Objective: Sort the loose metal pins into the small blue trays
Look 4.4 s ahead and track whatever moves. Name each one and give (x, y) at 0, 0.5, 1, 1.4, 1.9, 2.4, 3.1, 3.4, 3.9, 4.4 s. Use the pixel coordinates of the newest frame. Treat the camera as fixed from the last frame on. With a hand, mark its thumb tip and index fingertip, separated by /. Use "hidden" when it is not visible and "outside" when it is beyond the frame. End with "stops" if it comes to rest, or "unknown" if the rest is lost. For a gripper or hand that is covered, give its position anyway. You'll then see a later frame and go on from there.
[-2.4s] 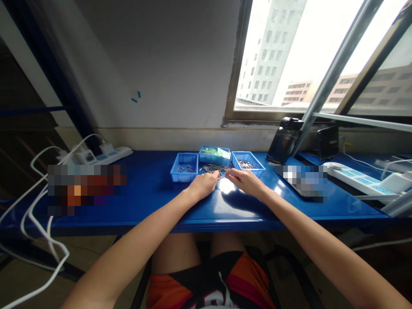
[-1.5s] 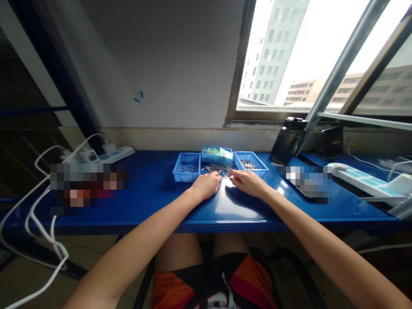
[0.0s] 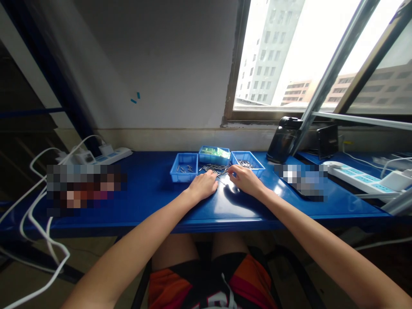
right hand: (231, 175)/(227, 175) (228, 177)/(224, 178) (226, 179)/(224, 181) (225, 179)/(224, 182) (226, 180)/(224, 177) (227, 178)/(225, 180) (227, 181)/(227, 184) (227, 178)/(225, 178) stops

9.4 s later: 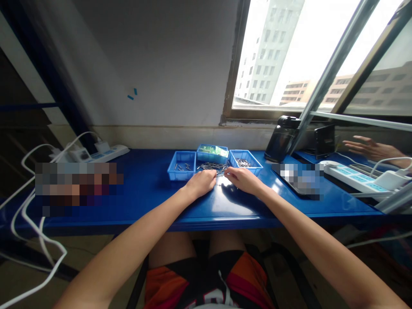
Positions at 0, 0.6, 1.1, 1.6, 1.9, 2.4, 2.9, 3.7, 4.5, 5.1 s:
small bunch of metal pins: (225, 173) (226, 176) (239, 162) hidden hidden hidden hidden hidden hidden hidden
right hand: (227, 175)/(225, 176) (228, 179)/(225, 180) (239, 161)/(239, 162) (227, 175)/(224, 173) (226, 178)/(221, 173) (226, 178)/(221, 170) (225, 178)/(219, 173) (225, 179)/(223, 178) stops

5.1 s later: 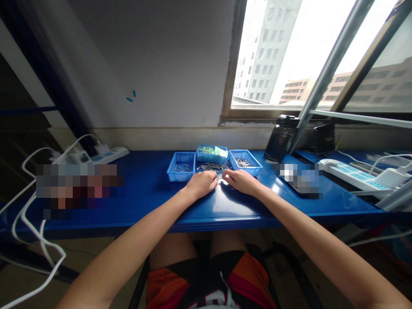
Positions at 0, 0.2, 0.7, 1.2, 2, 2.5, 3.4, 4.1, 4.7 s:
left hand: (217, 180)/(215, 182) (217, 182)/(215, 181) (217, 178)/(216, 180) (219, 180)/(221, 178) (218, 179)/(217, 177) (217, 179)/(216, 179) (221, 177)/(221, 176) (219, 181)/(218, 180) (216, 180)/(215, 181)

